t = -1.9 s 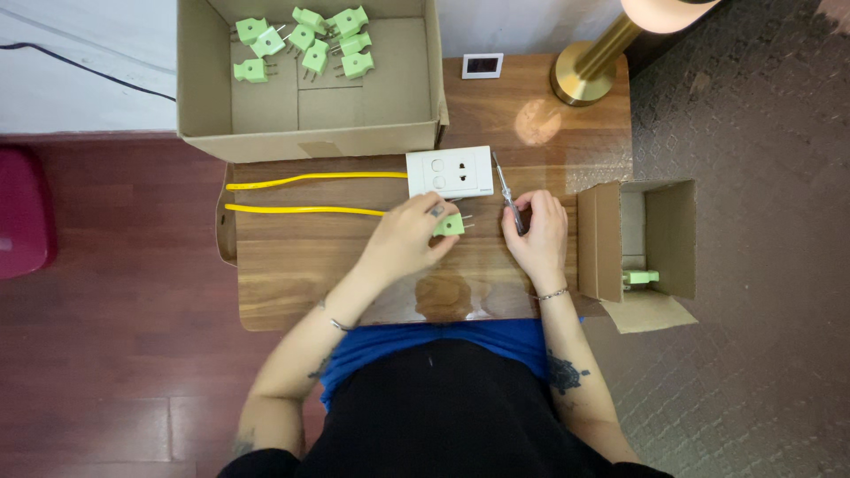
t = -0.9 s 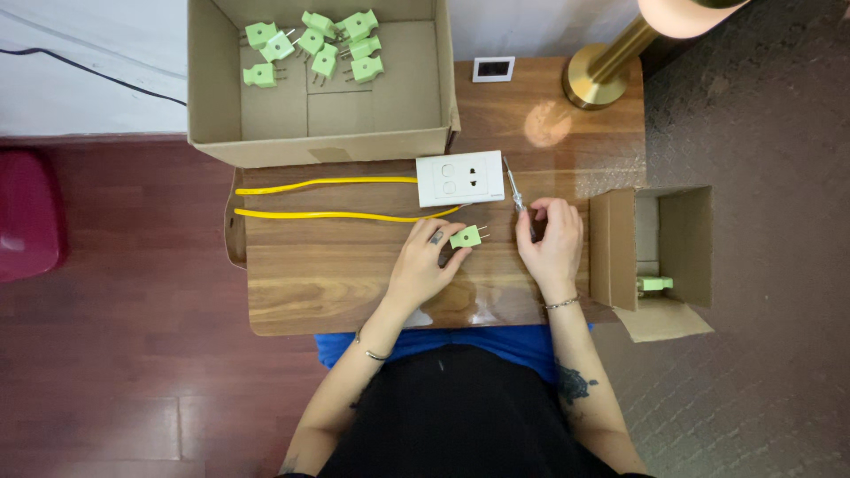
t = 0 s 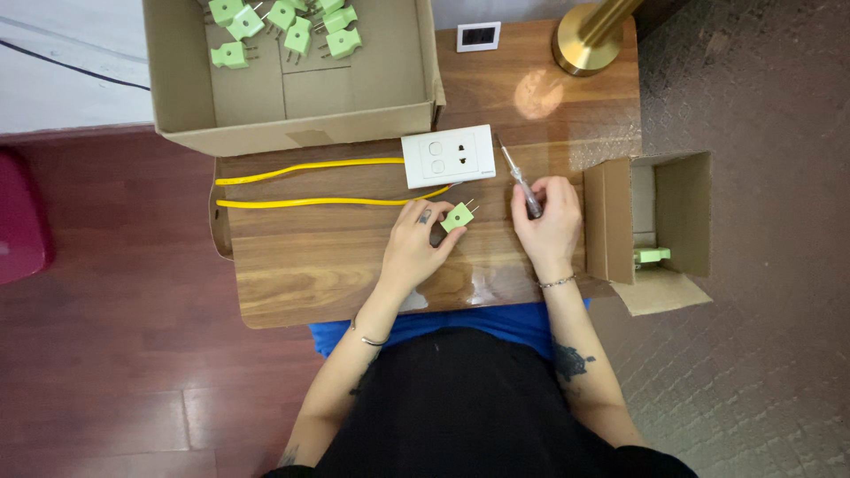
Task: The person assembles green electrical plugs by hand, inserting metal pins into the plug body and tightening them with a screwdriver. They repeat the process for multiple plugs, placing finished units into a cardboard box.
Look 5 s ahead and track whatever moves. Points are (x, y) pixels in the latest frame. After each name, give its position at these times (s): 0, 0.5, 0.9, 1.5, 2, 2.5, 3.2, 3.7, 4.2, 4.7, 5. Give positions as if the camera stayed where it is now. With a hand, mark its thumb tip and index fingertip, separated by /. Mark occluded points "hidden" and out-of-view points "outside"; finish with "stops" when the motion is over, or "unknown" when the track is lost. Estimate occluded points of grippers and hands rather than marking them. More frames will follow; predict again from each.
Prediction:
clear-handled screwdriver: (519, 179) (519, 201) (486, 201) (478, 200) (477, 199) (475, 201) (475, 206) (471, 215) (468, 218) (470, 207) (463, 216)
right hand: (519, 190)/(534, 193) (510, 196)/(529, 194) (469, 199)/(486, 190) (460, 199)/(473, 188) (458, 201)/(471, 188) (454, 202)/(466, 191) (455, 208)/(463, 203) (466, 214)/(451, 215) (451, 231)/(461, 206) (473, 204)/(452, 202) (444, 236)/(452, 203)

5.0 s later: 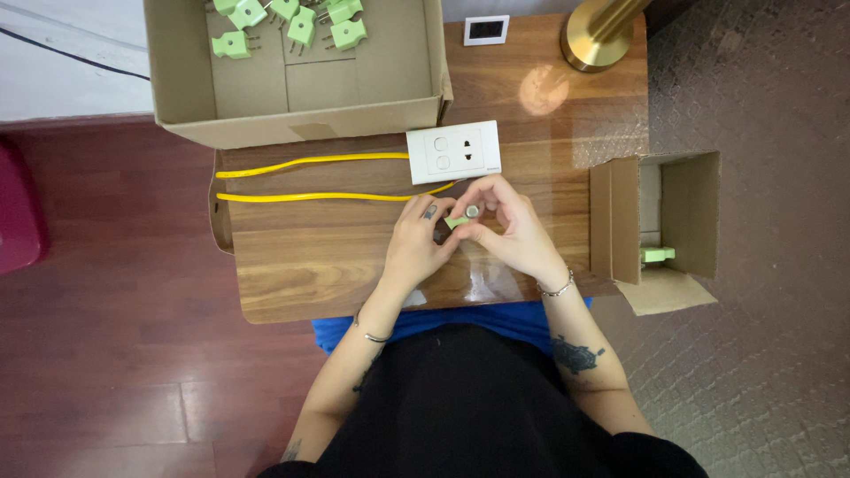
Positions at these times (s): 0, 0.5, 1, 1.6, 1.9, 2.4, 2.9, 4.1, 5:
right hand: (451, 233)/(459, 199) (485, 202)/(459, 196) (458, 223)/(468, 207) (481, 214)/(455, 192) (458, 224)/(473, 210) (483, 206)/(454, 190) (458, 221)/(458, 208) (475, 210)/(458, 197) (462, 219)/(465, 202)

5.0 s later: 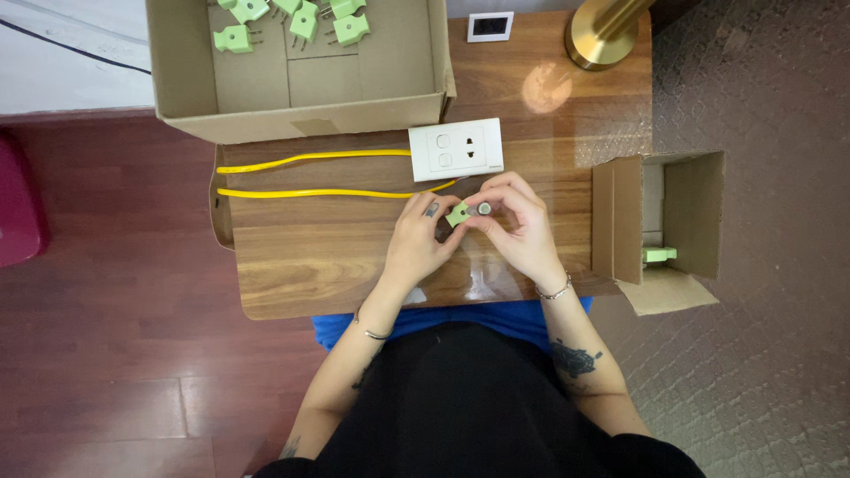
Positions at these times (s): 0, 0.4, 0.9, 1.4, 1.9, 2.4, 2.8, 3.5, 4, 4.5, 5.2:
clear-handled screwdriver: (479, 210) (482, 209) (533, 203) (549, 161) (540, 160) stops
left hand: (465, 226)/(460, 205) (465, 226)/(460, 205) (466, 224)/(459, 206) (466, 224)/(460, 206) (467, 225)/(460, 207) (466, 225)/(458, 206) (466, 227)/(460, 203) (463, 233)/(462, 211) (460, 240)/(460, 217) stops
right hand: (464, 216)/(468, 200) (466, 217)/(469, 199) (539, 201)/(536, 190) (550, 177)/(558, 175) (538, 181)/(540, 170) (530, 190)/(525, 182) (502, 202)/(497, 195) (502, 203)/(496, 196) (473, 234)/(475, 214) stops

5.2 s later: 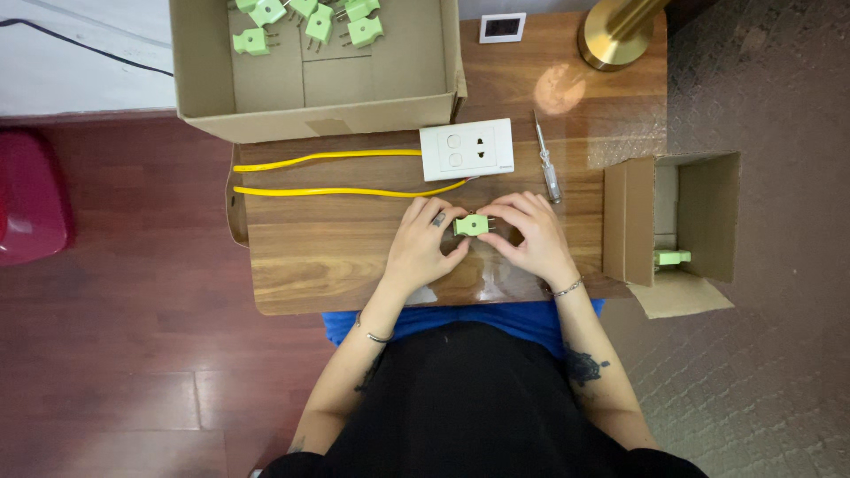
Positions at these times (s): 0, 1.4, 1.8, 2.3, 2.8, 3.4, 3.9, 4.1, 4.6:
green plug cover: hidden (480, 205) (480, 206) (492, 200) (501, 194) stops
right hand: (479, 235)/(481, 214) (497, 211)/(486, 201) (495, 209)/(483, 205) (500, 206)/(495, 199) (511, 205)/(503, 198) (508, 208)/(503, 199) (493, 220)/(494, 220) (492, 221)/(493, 221) (499, 217)/(500, 217)

